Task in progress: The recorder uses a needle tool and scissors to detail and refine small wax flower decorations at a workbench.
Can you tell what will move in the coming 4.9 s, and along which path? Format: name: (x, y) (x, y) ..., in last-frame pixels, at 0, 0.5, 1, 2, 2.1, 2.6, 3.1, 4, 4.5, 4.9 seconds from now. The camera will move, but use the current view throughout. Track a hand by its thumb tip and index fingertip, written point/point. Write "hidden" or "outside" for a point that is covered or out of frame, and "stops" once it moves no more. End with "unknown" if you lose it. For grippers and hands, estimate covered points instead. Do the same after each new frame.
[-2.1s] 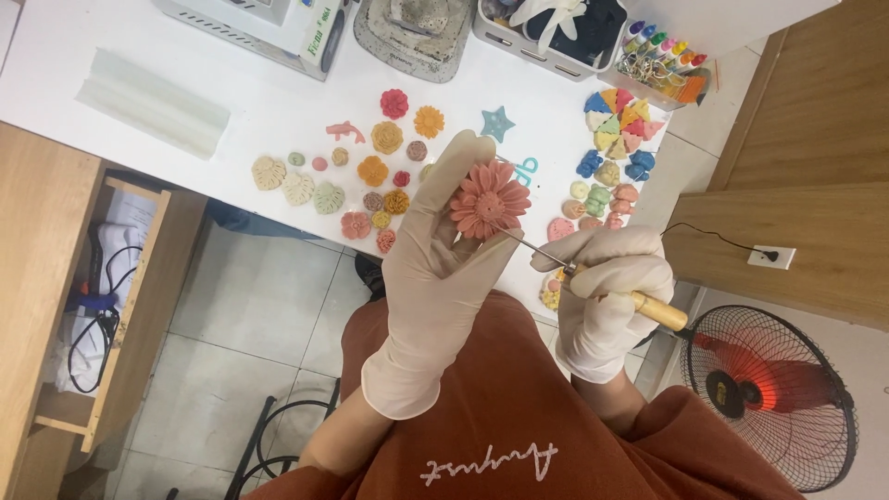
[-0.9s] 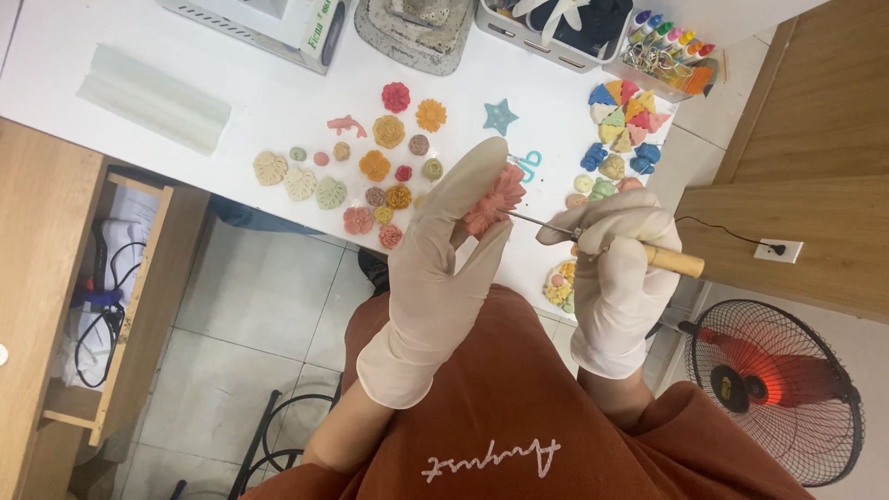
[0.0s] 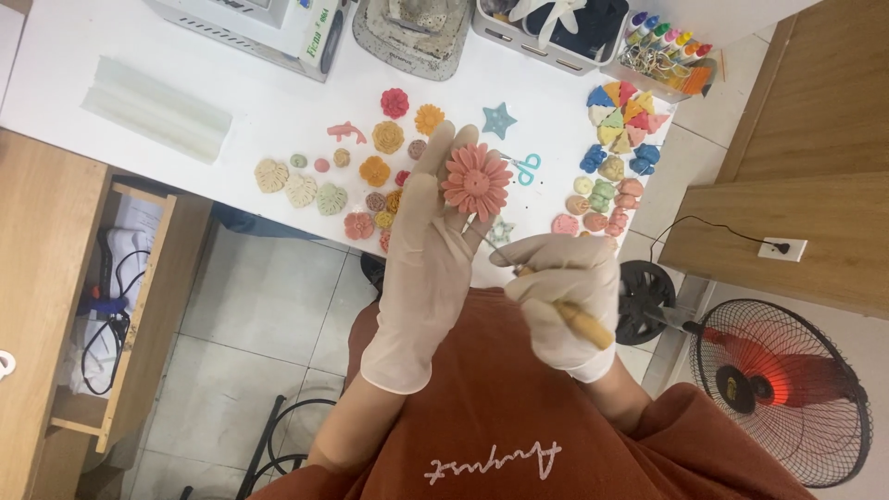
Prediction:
large pink wax daisy: (475, 181) (444, 158) (407, 192) (357, 196) (354, 198) (381, 198) (433, 198) (456, 193) stops
wooden-handled needle tool: (550, 296) (573, 315) (582, 154) (502, 158) (497, 155) (481, 153) stops
left hand: (425, 181)/(451, 133) (385, 169)/(409, 108) (374, 191)/(395, 152) (311, 200)/(347, 177) (307, 201)/(343, 176) (340, 195)/(371, 173) (394, 189)/(424, 171) (424, 190)/(446, 160) (433, 194)/(449, 160) (440, 206)/(454, 167)
right hand: (540, 287)/(529, 286) (531, 307)/(536, 308) (579, 142)/(575, 143) (502, 157)/(496, 152) (497, 156)/(490, 151) (530, 166)/(530, 152) (534, 178)/(538, 177) (529, 177)/(535, 166) (484, 208)/(493, 173) (476, 211)/(492, 172)

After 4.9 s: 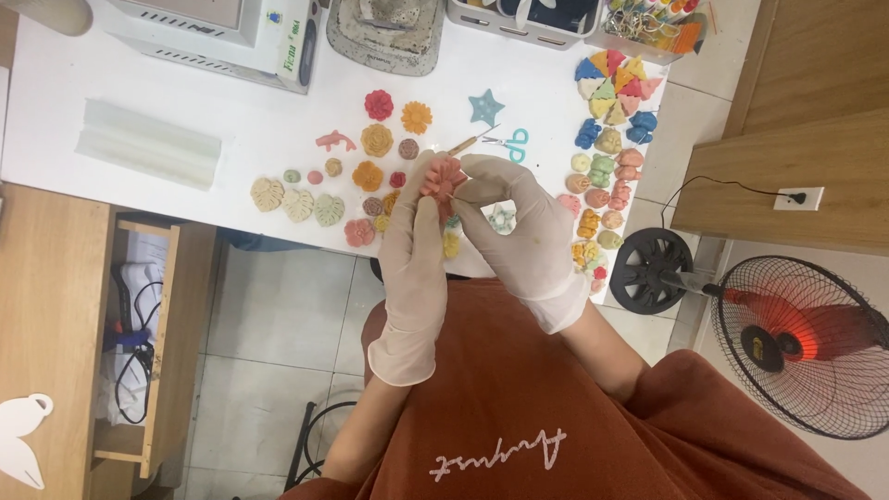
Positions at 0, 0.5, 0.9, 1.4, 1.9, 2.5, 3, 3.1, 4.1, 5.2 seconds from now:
large pink wax daisy: (443, 182) (445, 183) (445, 185) (447, 186) (446, 189) (451, 185) (451, 182) (449, 183) (448, 188) (561, 201)
left hand: (425, 203)/(435, 161) (434, 210)/(439, 165) (435, 213)/(435, 169) (438, 213)/(443, 171) (428, 206)/(432, 166) (443, 207)/(435, 163) (446, 209)/(434, 163) (447, 209)/(435, 164) (440, 204)/(440, 162) (588, 273)/(520, 133)
right hand: (462, 203)/(472, 162) (461, 201)/(475, 172) (461, 206)/(476, 181) (460, 207)/(478, 187) (468, 209)/(471, 181) (470, 197)/(473, 191) (471, 198)/(471, 188) (469, 198)/(470, 188) (474, 205)/(468, 176) (569, 176)/(548, 146)

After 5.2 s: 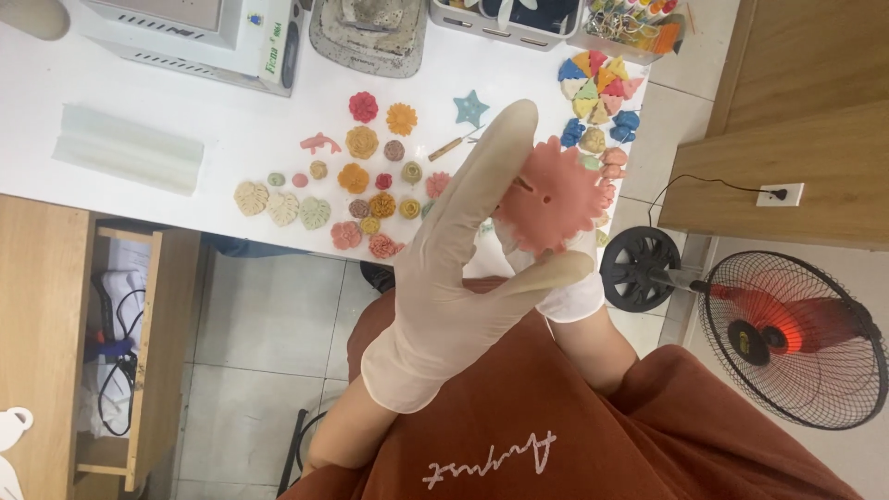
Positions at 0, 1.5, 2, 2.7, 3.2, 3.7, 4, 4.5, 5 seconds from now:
large pink wax daisy: (550, 196) (468, 163) (478, 166) (443, 167) (449, 187) (447, 206) (451, 201) (475, 208) (500, 248)
wooden-handled needle tool: (454, 143) (454, 143) (454, 143) (454, 143) (454, 142) (458, 129) (487, 105) (651, 221) (648, 244)
left hand: (578, 265)/(507, 125) (431, 191)/(462, 141) (458, 199)/(463, 144) (392, 172)/(423, 127) (427, 186)/(437, 140) (429, 204)/(437, 157) (432, 201)/(436, 153) (471, 233)/(442, 155) (509, 277)/(482, 203)
right hand: (558, 172)/(537, 142) (480, 187)/(496, 180) (489, 191)/(503, 184) (598, 93)/(578, 101) (473, 169)/(460, 135) (464, 132)/(465, 125) (485, 112)/(476, 104) (667, 228)/(635, 215) (673, 257)/(634, 238)

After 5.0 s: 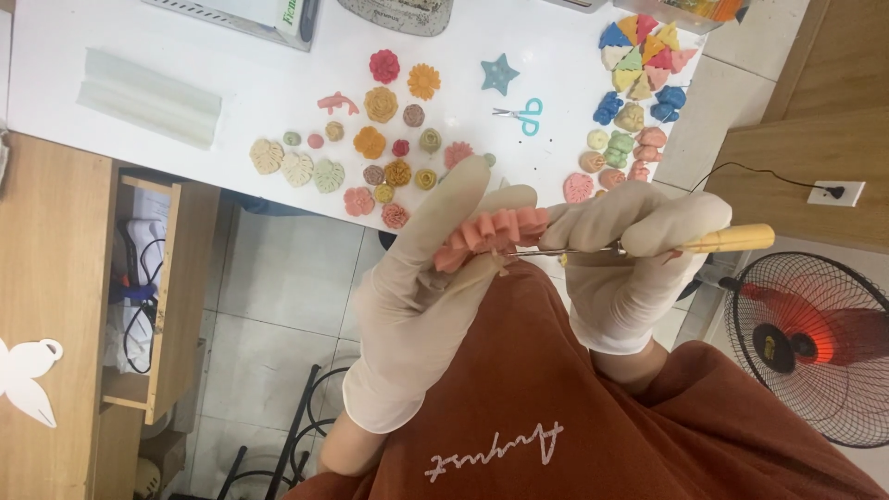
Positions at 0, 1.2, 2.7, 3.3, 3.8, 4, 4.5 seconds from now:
large pink wax daisy: (489, 236) (486, 228) (435, 187) (431, 172) (430, 162) (405, 173) (403, 189)
wooden-handled needle tool: (653, 246) (653, 267) (605, 347) (563, 106) (543, 94) (542, 104) (527, 105)
left hand: (499, 268)/(471, 186) (495, 257)/(467, 185) (446, 213)/(409, 141) (405, 175)/(412, 131) (403, 168)/(409, 133) (388, 181)/(394, 154) (385, 197)/(388, 177)
right hand: (679, 263)/(641, 237) (667, 291)/(634, 251) (554, 326)/(559, 299) (552, 103)/(552, 112) (535, 108)/(539, 91) (532, 132)/(537, 95) (516, 136)/(532, 100)

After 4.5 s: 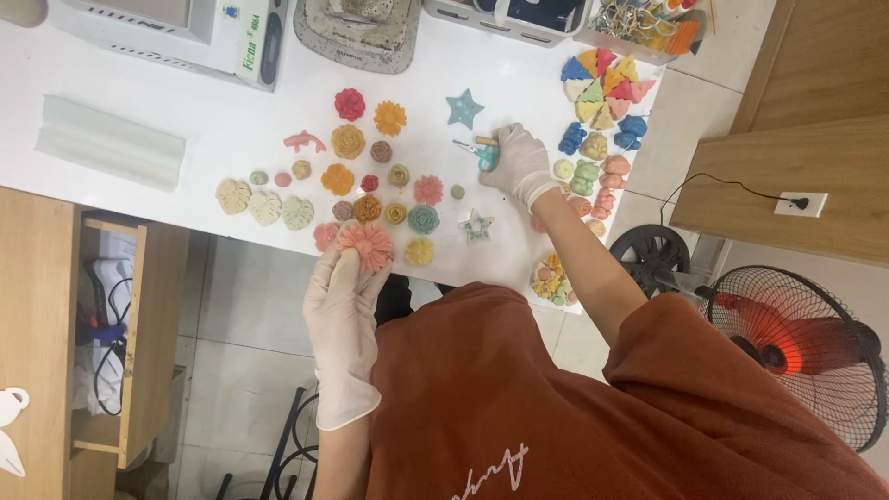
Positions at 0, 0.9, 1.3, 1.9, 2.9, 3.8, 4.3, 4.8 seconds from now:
large pink wax daisy: (365, 246) (352, 277) (353, 273) (390, 233) (489, 253) (533, 226) (522, 237) (522, 237)
wooden-handled needle tool: (495, 142) (463, 46) (440, 73) (448, 57) stops
small turquoise scissors: (482, 153) (453, 51) (455, 42) stops
left hand: (347, 256)/(351, 235) (331, 291)/(334, 274) (327, 293)/(332, 276) (363, 253)/(372, 230) (487, 254)/(499, 246) (465, 268)/(466, 262) (458, 271)/(462, 264) (407, 279)/(421, 267)
right hand: (485, 172)/(499, 137) (455, 58)/(466, 33) (440, 81)/(437, 63) (409, 259)/(405, 207) (510, 269)/(512, 265) (550, 233)/(553, 232) (615, 237)/(619, 234) (515, 213)/(509, 203)

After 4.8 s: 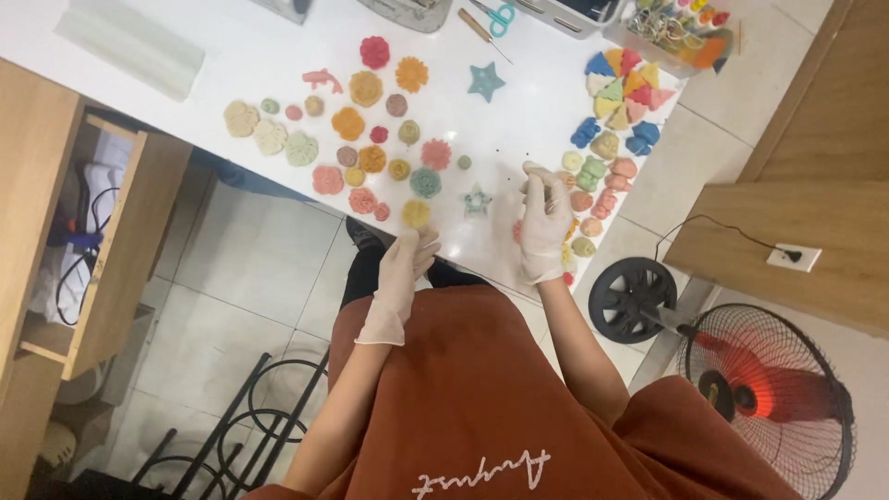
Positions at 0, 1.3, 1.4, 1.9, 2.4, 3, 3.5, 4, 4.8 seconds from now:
wooden-handled needle tool: (483, 35) (483, 35) (483, 35) (483, 35) (477, 33) (460, 45) (417, 66) (415, 55) (418, 150)
orange wax daisy: (411, 74) (411, 74) (411, 74) (411, 74) (411, 74) (411, 74) (402, 82) (397, 61) (314, 84)
small olive-yellow wax flower: (408, 132) (391, 121) (392, 120) (404, 102) (397, 92) stops
left hand: (410, 234)/(425, 227) (199, 124)/(191, 110) (203, 130)/(195, 117) (196, 149)/(184, 137) (186, 177)/(177, 170) (187, 172)/(184, 166) (187, 143)/(185, 134) (205, 130)/(209, 121) (241, 46)/(287, 52)
right hand: (530, 180)/(527, 170) (371, 128)/(390, 108) (378, 123)/(392, 109) (397, 105)/(411, 88) (472, 35)/(470, 16) (438, 37)/(440, 25) (387, 80)/(394, 63) (370, 50)/(384, 37) (334, 87)/(341, 64)

